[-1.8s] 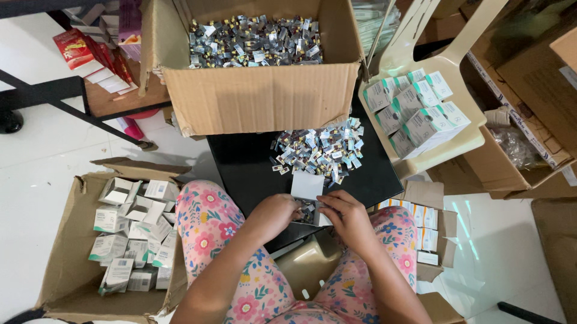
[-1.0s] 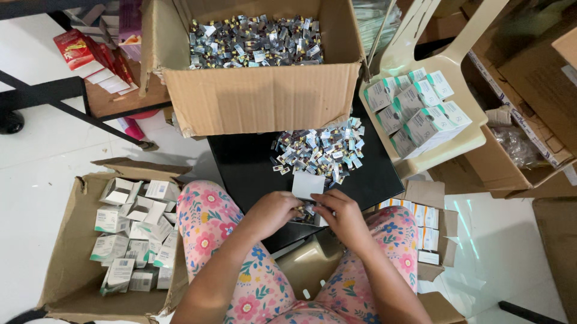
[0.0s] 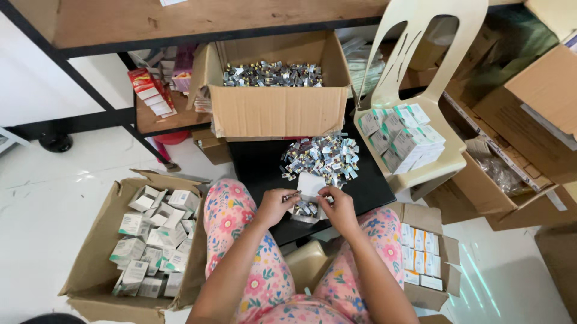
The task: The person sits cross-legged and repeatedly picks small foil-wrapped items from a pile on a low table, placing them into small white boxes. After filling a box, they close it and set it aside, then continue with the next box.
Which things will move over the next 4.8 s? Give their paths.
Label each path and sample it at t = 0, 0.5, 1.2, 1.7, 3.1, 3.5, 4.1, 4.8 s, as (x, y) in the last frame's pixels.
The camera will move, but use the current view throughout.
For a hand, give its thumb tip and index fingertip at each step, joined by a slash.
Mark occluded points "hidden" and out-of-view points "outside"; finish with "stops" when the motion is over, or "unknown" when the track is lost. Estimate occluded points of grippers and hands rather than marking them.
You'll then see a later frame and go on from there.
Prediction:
small foil-wrapped capsule: (290, 196) (288, 197) (281, 202) (275, 197) hidden hidden hidden hidden
small foil-wrapped capsule: hidden hidden hidden hidden hidden hidden (304, 143) (278, 185)
left hand: (298, 198)/(298, 192) (296, 200)/(295, 194) (289, 203)/(285, 197) (283, 197)/(281, 192) (297, 184)/(296, 175) (307, 157)/(309, 151) (306, 145)/(308, 142) (286, 184)/(286, 183)
right hand: (316, 196)/(318, 189) (310, 199)/(308, 189) (305, 185)/(308, 183) (296, 193)/(293, 184) (326, 176)/(327, 171) (318, 162)/(319, 148) (326, 154)/(327, 148) (303, 191)/(300, 186)

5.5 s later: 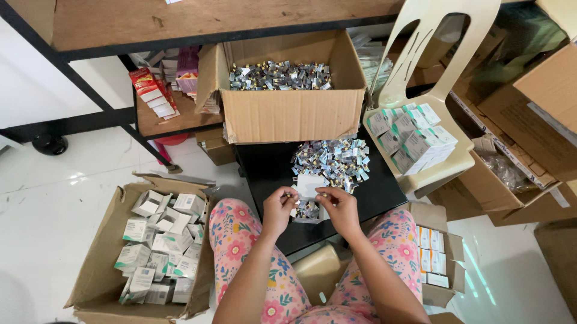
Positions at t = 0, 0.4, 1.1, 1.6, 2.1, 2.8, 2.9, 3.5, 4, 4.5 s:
small foil-wrapped capsule: (290, 198) (288, 197) (299, 201) (302, 203) (293, 196) hidden hidden hidden hidden hidden
small foil-wrapped capsule: hidden hidden hidden hidden hidden hidden hidden hidden (324, 159) (293, 188)
left hand: (295, 196)/(296, 194) (296, 197)/(295, 194) (301, 201)/(301, 199) (302, 203)/(303, 201) (300, 197)/(300, 193) (318, 211)/(312, 190) (322, 199)/(316, 178) (323, 147)/(319, 143) (321, 162)/(317, 159) (291, 192)/(292, 192)
right hand: (318, 199)/(318, 191) (317, 203)/(315, 194) (314, 206)/(316, 200) (318, 201)/(317, 197) (319, 199)/(319, 194) (339, 181)/(338, 175) (341, 171)/(342, 166) (335, 167)/(334, 162) (339, 165)/(336, 161) (320, 197)/(316, 189)

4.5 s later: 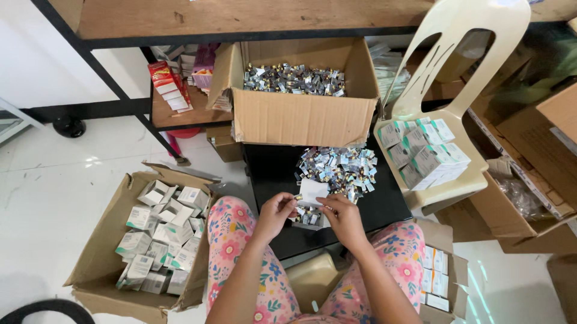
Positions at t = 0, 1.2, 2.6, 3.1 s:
small foil-wrapped capsule: (297, 197) (299, 199) (304, 208) (308, 211)
left hand: (294, 201)/(295, 201) (297, 202)/(296, 200) (303, 210)/(306, 206) (305, 212)/(310, 207)
right hand: (322, 210)/(319, 201) (324, 208)/(322, 199) (311, 212)/(311, 206) (310, 214)/(310, 208)

